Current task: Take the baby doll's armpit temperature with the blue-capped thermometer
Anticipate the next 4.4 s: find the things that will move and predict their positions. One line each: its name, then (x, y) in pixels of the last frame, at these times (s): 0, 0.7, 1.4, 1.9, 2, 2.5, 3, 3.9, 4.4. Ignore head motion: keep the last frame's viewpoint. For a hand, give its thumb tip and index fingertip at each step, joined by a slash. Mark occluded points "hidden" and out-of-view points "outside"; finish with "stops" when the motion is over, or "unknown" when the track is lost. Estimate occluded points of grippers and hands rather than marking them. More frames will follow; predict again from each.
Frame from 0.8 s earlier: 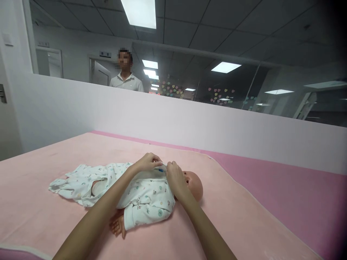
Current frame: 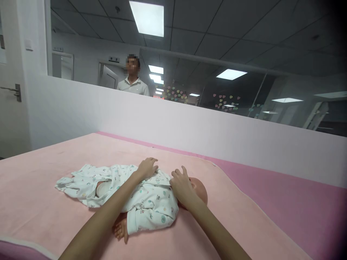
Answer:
left hand: (157, 165)/(158, 161) (154, 174)/(152, 174) (155, 173)/(154, 172) (155, 174)/(154, 172) (155, 173)/(154, 172) (155, 173)/(154, 171) (155, 173)/(154, 170) (163, 176)/(165, 178) (163, 175)/(166, 174)
right hand: (178, 184)/(175, 189) (195, 173)/(190, 178) (196, 176)/(188, 178) (198, 174)/(191, 175) (195, 176)/(190, 180) (197, 175)/(191, 173) (198, 172)/(191, 174) (171, 181)/(169, 184) (169, 178)/(168, 179)

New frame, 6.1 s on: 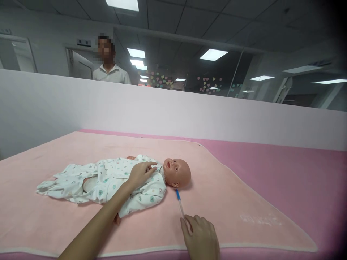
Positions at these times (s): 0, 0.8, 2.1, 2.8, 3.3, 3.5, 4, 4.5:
blue-capped thermometer: (181, 204) (177, 197) stops
left hand: (156, 167)/(157, 165) (154, 167)/(156, 168) (154, 175)/(159, 170) (155, 169)/(160, 166) (154, 170)/(156, 170) (156, 171)/(156, 173) (155, 171)/(155, 175) (150, 165)/(153, 164)
right hand: (186, 218)/(186, 221) (159, 176)/(155, 172) (159, 172)/(156, 173) (159, 173)/(156, 171) (157, 174)/(158, 169) (158, 174)/(158, 169) (160, 173)/(157, 172) (158, 174)/(154, 169)

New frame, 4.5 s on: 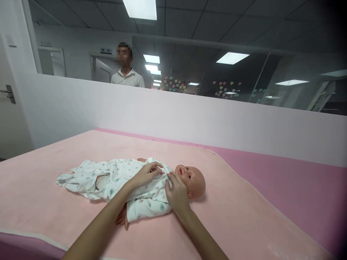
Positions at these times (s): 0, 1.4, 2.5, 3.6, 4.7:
left hand: (161, 170)/(164, 169) (154, 173)/(157, 171) (154, 174)/(159, 173) (153, 174)/(153, 177) (141, 175)/(144, 173)
right hand: (169, 180)/(165, 175) (156, 177)/(155, 180) (157, 174)/(155, 175) (158, 175)/(156, 176) (151, 175)/(150, 175)

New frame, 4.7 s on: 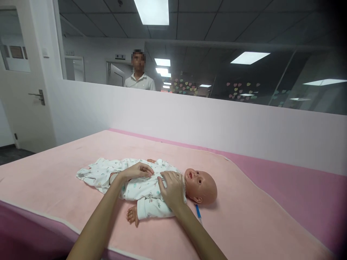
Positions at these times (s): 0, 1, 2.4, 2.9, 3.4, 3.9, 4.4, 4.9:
left hand: (151, 176)/(154, 175) (150, 175)/(152, 171) (149, 178)/(152, 170) (148, 178)/(151, 173) (150, 176)/(153, 169) (151, 173)/(154, 167) (145, 178)/(152, 166) (143, 175)/(145, 169)
right hand: (161, 177)/(160, 177) (152, 178)/(150, 178) (155, 174)/(152, 176) (150, 179)/(150, 176) (150, 178)/(151, 178) (150, 178)/(153, 174) (151, 178)/(152, 173) (157, 175)/(156, 176)

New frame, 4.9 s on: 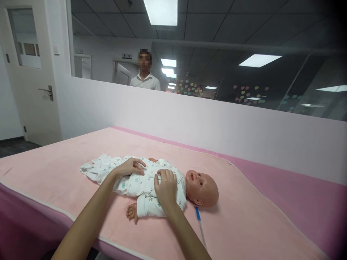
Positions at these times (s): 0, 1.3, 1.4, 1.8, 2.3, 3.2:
blue-capped thermometer: (200, 223) (195, 205) (194, 204) (164, 164) (167, 168) (212, 159)
left hand: (144, 174)/(146, 168) (156, 172)/(158, 173) (156, 172)/(160, 170) (152, 165)/(156, 156) (155, 169)/(160, 163) (153, 165)/(157, 164)

